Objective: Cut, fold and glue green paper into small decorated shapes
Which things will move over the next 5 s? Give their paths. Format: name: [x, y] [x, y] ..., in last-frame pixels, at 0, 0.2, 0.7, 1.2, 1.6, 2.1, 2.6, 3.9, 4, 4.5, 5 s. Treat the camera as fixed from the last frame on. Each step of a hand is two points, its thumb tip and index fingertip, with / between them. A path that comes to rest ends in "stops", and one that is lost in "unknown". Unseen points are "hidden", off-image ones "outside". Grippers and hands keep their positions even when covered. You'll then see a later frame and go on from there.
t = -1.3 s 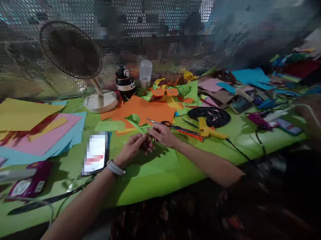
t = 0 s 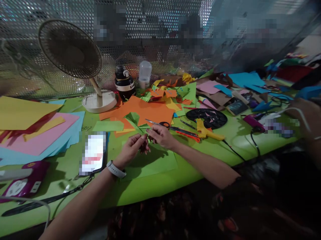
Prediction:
folded green paper strip: [135, 123] [141, 123] [147, 133] [146, 129] [146, 133] [145, 125] [151, 134] [148, 134] [147, 132] [144, 132] [142, 134]
left hand: [147, 137]/[147, 144] [144, 134]/[145, 141] [144, 137]/[142, 145] [140, 137]/[142, 136] [135, 138]/[144, 136] [140, 129]/[141, 131] [145, 141]/[147, 143] [147, 134]/[146, 136] [145, 133]/[144, 130] [136, 138]/[135, 138] [132, 136]/[131, 136]
right hand: [146, 131]/[151, 137] [146, 135]/[151, 139] [153, 126]/[151, 124] [153, 127]/[152, 125] [150, 133]/[146, 129] [148, 140]/[146, 133] [153, 131]/[154, 131] [150, 137]/[150, 140] [151, 134]/[151, 137] [154, 128]/[153, 127] [174, 110]/[173, 110]

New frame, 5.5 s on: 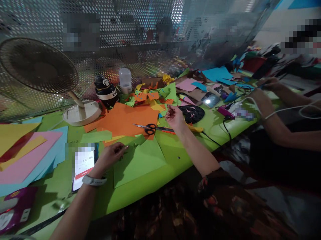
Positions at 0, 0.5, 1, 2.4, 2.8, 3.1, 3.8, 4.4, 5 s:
folded green paper strip: [134, 142] [137, 141] [137, 141] [130, 146] [133, 147] [135, 147] [134, 150] stops
yellow hot glue gun: [194, 129] [194, 129] [183, 123] [143, 133] [143, 137] [143, 135] [144, 138] stops
left hand: [128, 149]/[125, 152] [129, 147]/[127, 149] [129, 148]/[127, 148] [123, 152]/[126, 146] [129, 152]/[129, 148] [130, 155]/[130, 150] [128, 151]/[129, 151] [128, 148]/[130, 149] [128, 148]/[129, 149]
right hand: [171, 106]/[170, 106] [186, 104]/[184, 105] [190, 125]/[187, 121] [142, 143]/[142, 140] [142, 146]/[142, 143] [143, 143]/[144, 141] unknown

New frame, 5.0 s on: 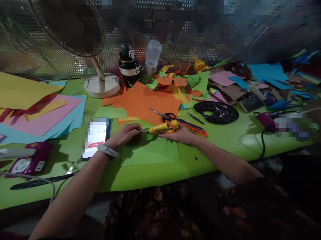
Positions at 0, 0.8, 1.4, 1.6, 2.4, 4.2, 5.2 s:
yellow hot glue gun: [165, 127] [164, 127] [164, 127] [164, 127] [168, 127] [209, 116] [209, 116]
stack of orange paper sheets: [147, 102] [147, 102] [147, 102] [147, 102] [147, 102] [143, 97] [173, 85]
right hand: [160, 137]/[159, 131] [160, 137]/[159, 131] [160, 137]/[159, 130] [160, 137]/[158, 131] [165, 136]/[163, 130] [167, 96]/[171, 103] [196, 78]/[196, 81]

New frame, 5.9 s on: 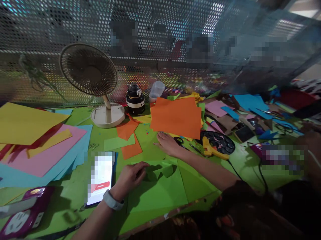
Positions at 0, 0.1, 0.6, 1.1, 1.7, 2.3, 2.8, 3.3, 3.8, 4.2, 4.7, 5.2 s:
folded green paper strip: [160, 171] [161, 170] [160, 170] [161, 170] [160, 170] [175, 178] [175, 178] [175, 178] [175, 178] [175, 178] [175, 178] [163, 173]
metal tweezers: [198, 149] [198, 149] [198, 149] [198, 149] [198, 149] [198, 149] [198, 149] [194, 146] [182, 157] [176, 178] [173, 182] [178, 153]
left hand: [145, 169]/[150, 167] [145, 169]/[150, 167] [145, 170]/[150, 167] [145, 171]/[151, 168] [145, 170]/[151, 168] [144, 166]/[159, 163] [192, 225]/[212, 222] [135, 160]/[138, 157] [153, 159]/[157, 164] [169, 171]/[165, 182] [156, 178]/[153, 192] [147, 181]/[149, 164]
right hand: [153, 144]/[155, 136] [154, 140]/[158, 131] [154, 136]/[158, 126] [146, 139]/[148, 127] [142, 147]/[140, 134] outside outside [194, 148]/[195, 147] [181, 152]/[179, 151] [176, 173]/[166, 164] [185, 181]/[181, 186] [184, 156]/[181, 156]

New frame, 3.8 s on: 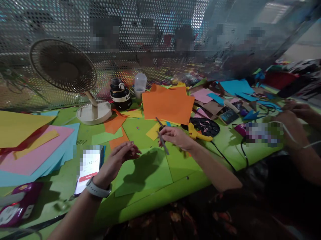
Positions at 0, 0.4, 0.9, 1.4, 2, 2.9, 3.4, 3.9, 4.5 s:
folded green paper strip: [149, 159] [149, 159] [149, 159] [144, 158] [143, 153] [145, 154] [143, 154] [140, 156] [138, 156]
metal tweezers: [163, 142] [157, 160] [156, 165] [165, 141] [159, 139] [163, 140] stops
left hand: [132, 145]/[137, 149] [148, 154]/[145, 165] [136, 161]/[133, 174] [132, 168]/[135, 153] [134, 164]/[133, 163] [135, 165]/[134, 163] stops
right hand: [160, 137]/[160, 137] [154, 155]/[147, 150] [163, 162]/[162, 168] [168, 142]/[167, 143] [161, 141]/[160, 140] [186, 133]/[190, 126] [154, 134]/[153, 125] [138, 136]/[138, 128] [136, 137]/[137, 128]

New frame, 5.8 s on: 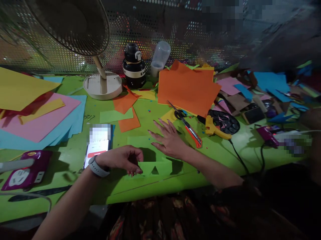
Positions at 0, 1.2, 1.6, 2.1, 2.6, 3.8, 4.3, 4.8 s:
folded green paper strip: [155, 168] [159, 163] [158, 163] [158, 164] [158, 166] [150, 155] [157, 157] [159, 179]
yellow hot glue gun: [214, 129] [210, 124] [211, 122] [213, 129] stops
left hand: [141, 173]/[139, 166] [146, 170]/[144, 163] [146, 169]/[143, 163] [146, 170]/[144, 163] [146, 170]/[145, 163] [144, 158]/[144, 152] [145, 164]/[143, 159] [142, 180]/[144, 173]
right hand: [153, 143]/[148, 131] [201, 126]/[208, 115] [204, 125]/[211, 119] [159, 148]/[153, 133] [151, 154]/[147, 138] [154, 162]/[144, 150] [163, 139]/[153, 132] [153, 165]/[144, 150]

